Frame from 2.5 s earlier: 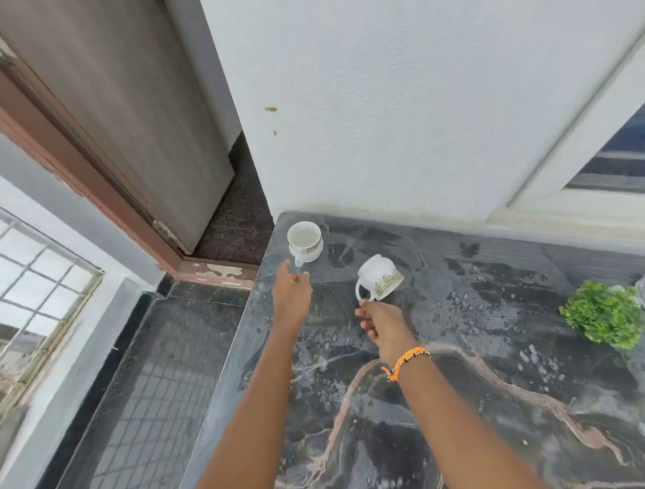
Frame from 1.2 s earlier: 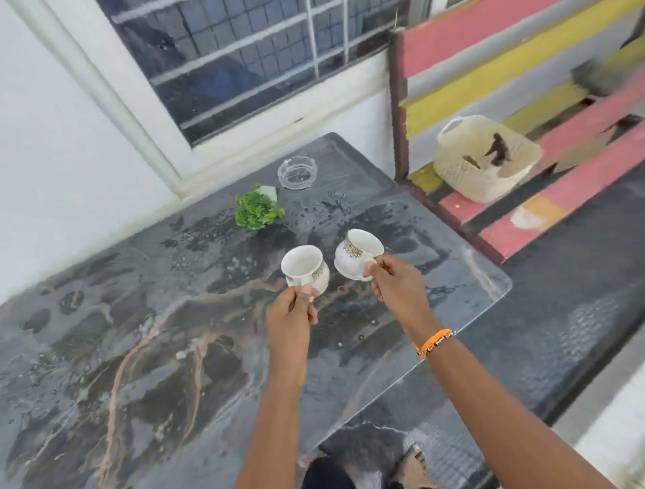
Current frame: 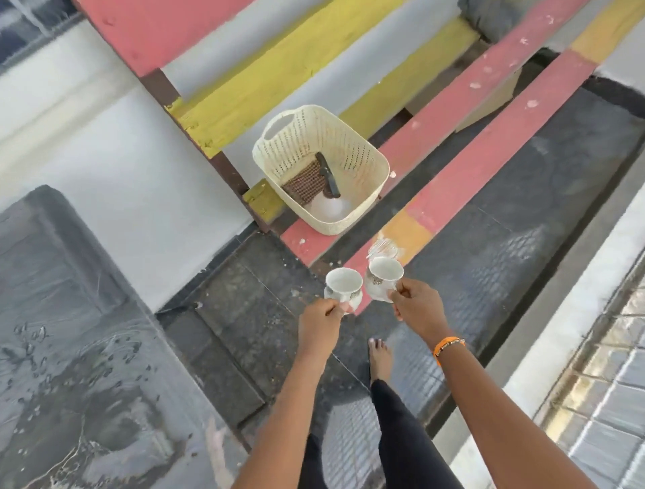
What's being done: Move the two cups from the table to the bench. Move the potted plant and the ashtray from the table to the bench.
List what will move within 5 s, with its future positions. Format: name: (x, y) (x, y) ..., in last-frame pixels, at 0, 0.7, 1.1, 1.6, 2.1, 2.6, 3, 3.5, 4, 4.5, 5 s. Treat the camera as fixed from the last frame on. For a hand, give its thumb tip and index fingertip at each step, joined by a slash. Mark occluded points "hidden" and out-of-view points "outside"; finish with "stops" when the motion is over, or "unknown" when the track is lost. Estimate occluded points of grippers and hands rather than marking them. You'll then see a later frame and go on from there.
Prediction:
white patterned teacup: (344, 287) (360, 276) stops
white patterned teacup: (384, 276) (384, 257) stops
small green plant in white pot: outside outside outside outside outside outside outside outside (287, 249) (411, 211) (407, 214)
clear glass ashtray: outside outside outside outside outside outside outside (45, 287) (351, 221) (443, 209) (434, 209)
left hand: (341, 302)/(346, 315) (360, 300)/(362, 298) (354, 304)/(351, 298) (174, 342)/(170, 328) outside outside outside outside (296, 253)/(266, 230) (420, 219)/(409, 193) (416, 218)/(404, 199)
right hand: (394, 292)/(402, 304) (393, 276)/(396, 281) (391, 278)/(390, 276) (191, 308)/(187, 313) outside outside outside/(8, 295) (63, 284)/(85, 281) (369, 223)/(386, 224) (455, 217)/(463, 217) (450, 223)/(452, 216)

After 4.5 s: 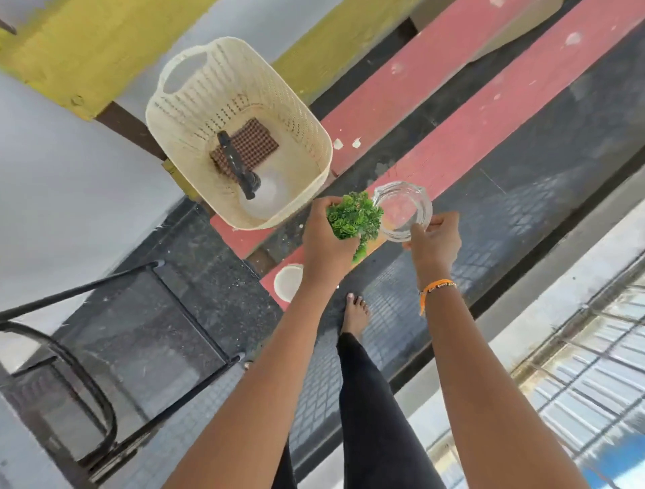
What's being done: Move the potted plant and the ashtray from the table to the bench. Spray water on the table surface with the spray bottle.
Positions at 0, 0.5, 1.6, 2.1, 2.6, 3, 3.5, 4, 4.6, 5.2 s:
small green plant in white pot: (354, 219) (363, 206) (371, 205) stops
clear glass ashtray: (401, 211) (400, 198) stops
white spray bottle with black nozzle: (256, 184) (256, 184) (256, 184) (251, 188) (159, 183) outside outside outside outside outside
left hand: (358, 236)/(345, 202) (367, 219)/(354, 192) (237, 247)/(221, 229) (198, 249)/(181, 234) (70, 306)/(32, 289) outside outside outside outside outside
right hand: (417, 222)/(426, 223) (417, 217)/(423, 207) (247, 187)/(236, 156) (246, 200)/(242, 178) (134, 176)/(143, 163) outside outside outside outside outside

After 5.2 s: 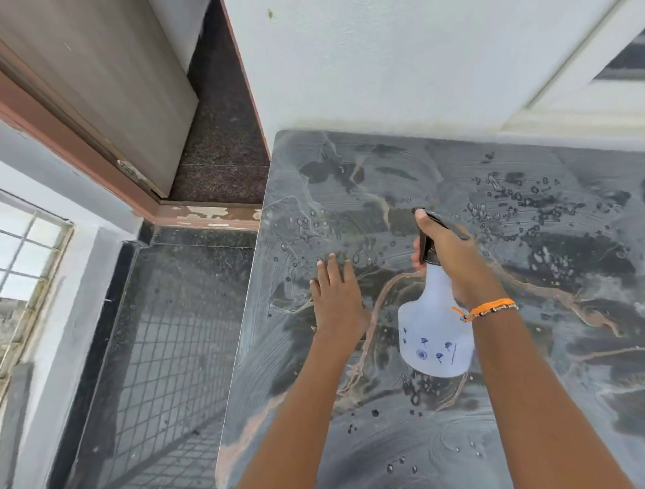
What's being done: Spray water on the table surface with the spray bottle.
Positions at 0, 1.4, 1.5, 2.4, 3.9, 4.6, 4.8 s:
white spray bottle with black nozzle: (435, 313) outside outside outside outside outside outside
left hand: (369, 304)/(344, 254) (578, 358)/(575, 291) (578, 357)/(574, 290) (389, 479)/(326, 417) outside/(632, 433) outside outside
right hand: (415, 211)/(412, 233) outside outside (406, 395)/(418, 428) outside outside outside

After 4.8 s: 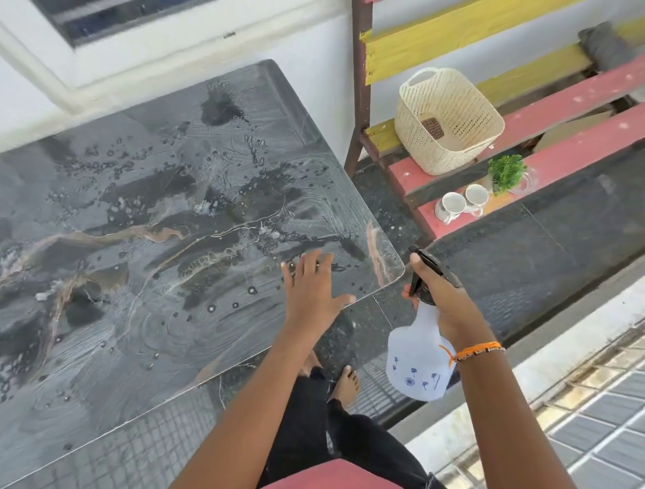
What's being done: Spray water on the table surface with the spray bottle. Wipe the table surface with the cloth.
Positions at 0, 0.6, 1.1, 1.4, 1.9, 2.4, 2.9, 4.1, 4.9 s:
white spray bottle with black nozzle: (421, 345) (479, 129) (476, 76) (455, 110) (453, 121) (453, 121) (453, 121) hidden hidden
red checkered cloth: (432, 128) (432, 128) (432, 128) (432, 128) (432, 128) (419, 134) (438, 82) (249, 297) (15, 372)
left hand: (352, 291)/(329, 248) (436, 146)/(433, 136) (445, 102)/(442, 97) (441, 104)/(437, 102) (442, 103)/(441, 100) (434, 108)/(434, 103) (427, 95)/(424, 88) (211, 310)/(238, 292) outside
right hand: (409, 257)/(405, 267) (499, 79)/(491, 124) (473, 68)/(476, 87) (449, 114)/(454, 115) (469, 135)/(451, 129) (430, 127)/(432, 122) (432, 77)/(437, 74) (240, 268)/(247, 273) outside

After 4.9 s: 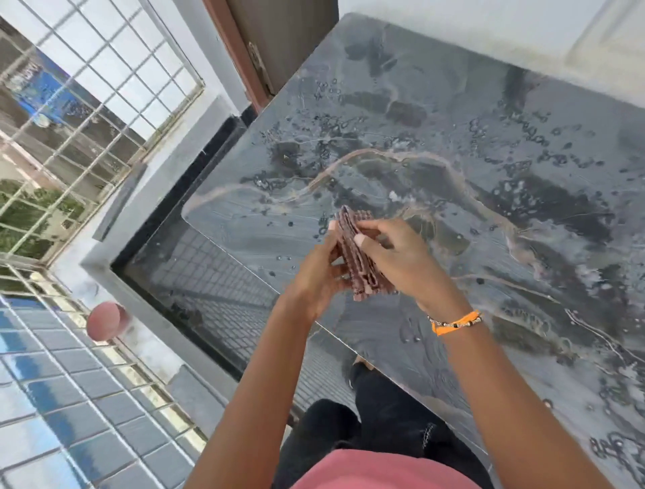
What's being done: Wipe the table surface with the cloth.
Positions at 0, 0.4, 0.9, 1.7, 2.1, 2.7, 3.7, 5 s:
red checkered cloth: (361, 253) (330, 183) (333, 78) (324, 77) (333, 85) (416, 68) (465, 51) (450, 73)
left hand: (338, 223)/(367, 233) (319, 167)/(335, 174) (287, 134)/(291, 110) (302, 136)/(290, 94) (302, 140)/(294, 95) (315, 130)/(304, 81) (332, 142)/(325, 88) (313, 146)/(299, 95)
right hand: (356, 234)/(353, 222) (328, 177)/(349, 163) (324, 101)/(348, 80) (327, 101)/(327, 72) (326, 112)/(334, 84) (404, 94)/(429, 69) (455, 77)/(477, 51) (434, 96)/(463, 74)

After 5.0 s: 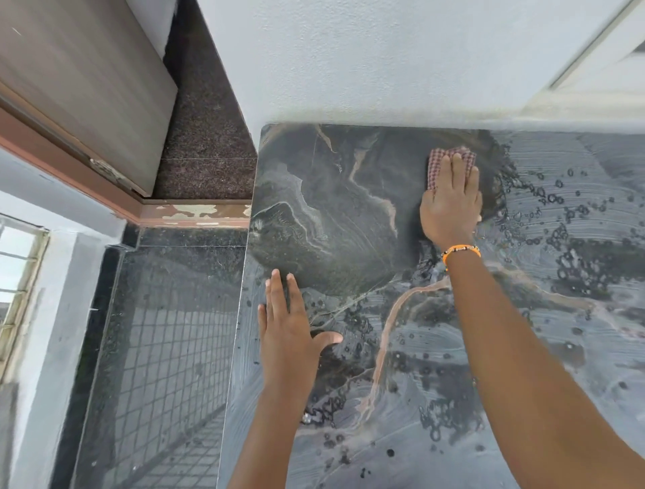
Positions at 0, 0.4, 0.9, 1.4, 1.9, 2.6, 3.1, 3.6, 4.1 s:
red checkered cloth: (450, 171) (270, 262) (421, 270) (249, 254) (526, 279) (495, 230) (487, 239) (626, 199) (426, 159)
left hand: (341, 323)/(282, 266) (334, 359)/(262, 303) (333, 368)/(266, 313) (311, 407)/(234, 346) (448, 367)/(396, 297) (488, 352)/(432, 281) (483, 347)/(434, 278) (507, 327)/(459, 258) (508, 325)/(459, 257)
right hand: (431, 192)/(447, 159) (286, 287)/(258, 259) (404, 299)/(416, 256) (258, 285)/(236, 250) (523, 314)/(517, 268) (493, 262)/(486, 223) (477, 273)/(479, 234) (608, 221)/(621, 189) (428, 186)/(410, 156)

